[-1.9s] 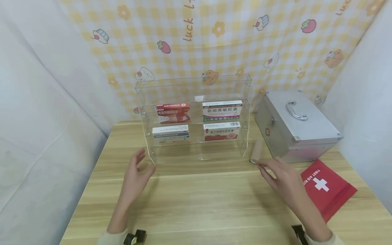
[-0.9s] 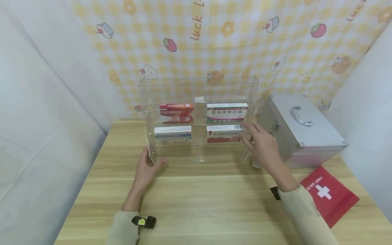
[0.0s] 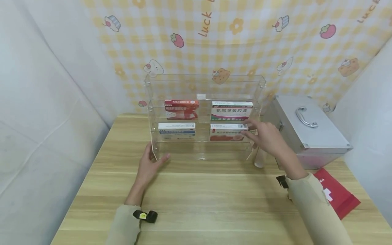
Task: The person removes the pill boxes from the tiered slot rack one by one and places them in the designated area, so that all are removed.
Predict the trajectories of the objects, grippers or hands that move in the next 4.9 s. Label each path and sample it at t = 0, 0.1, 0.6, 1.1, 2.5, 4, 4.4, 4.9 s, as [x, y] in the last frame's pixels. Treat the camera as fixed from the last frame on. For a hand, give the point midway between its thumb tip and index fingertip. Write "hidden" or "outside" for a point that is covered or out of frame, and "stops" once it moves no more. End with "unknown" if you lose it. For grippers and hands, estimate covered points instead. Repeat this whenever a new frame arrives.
white and red pill box: [228, 133] [228, 133] [228, 132] [232, 126] [234, 160] [233, 171] stops
right hand: [240, 129] [241, 129] [242, 127] [245, 120] [251, 152] [245, 164] stops

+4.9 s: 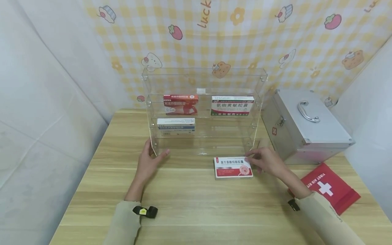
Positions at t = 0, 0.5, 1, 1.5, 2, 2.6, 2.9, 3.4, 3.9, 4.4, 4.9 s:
white and blue pill box: [176, 127] [176, 127] [176, 127] [175, 125] [173, 124] [176, 115] [177, 115] [186, 151] [187, 171] stops
right hand: [245, 160] [248, 156] [206, 134] [185, 124] [185, 120] [191, 111] [193, 111] [200, 142] [199, 161] stops

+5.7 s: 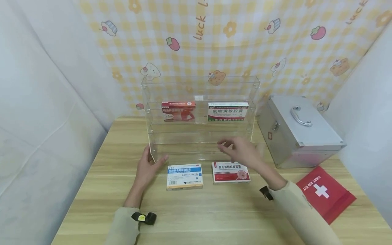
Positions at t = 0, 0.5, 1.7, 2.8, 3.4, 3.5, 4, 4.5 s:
white, green and pink pill box: [228, 112] [228, 112] [228, 112] [226, 111] [228, 105] [229, 103] [233, 98] [238, 117]
right hand: [215, 147] [237, 116] [239, 107] [240, 106] [244, 98] [245, 96] [250, 90] [258, 109]

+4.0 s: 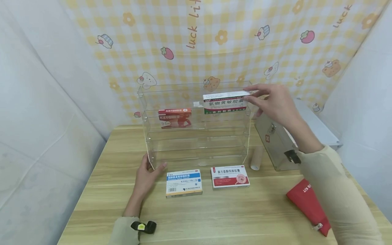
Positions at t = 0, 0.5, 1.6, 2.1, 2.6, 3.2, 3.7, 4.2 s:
white, green and pink pill box: [226, 102] [231, 121] [235, 204] stops
right hand: [243, 94] [251, 112] [247, 190] [248, 192] [247, 193] [242, 166] [210, 124] [185, 110]

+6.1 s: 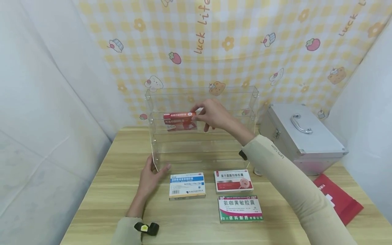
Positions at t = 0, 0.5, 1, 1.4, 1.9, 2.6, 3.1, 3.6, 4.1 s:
red pill box: [180, 122] [180, 120] [181, 114] [183, 107] [188, 110] [187, 168] [187, 204] [190, 210] [190, 212]
right hand: [188, 116] [188, 113] [190, 107] [193, 101] [200, 103] [199, 160] [195, 194] [200, 201] [199, 204]

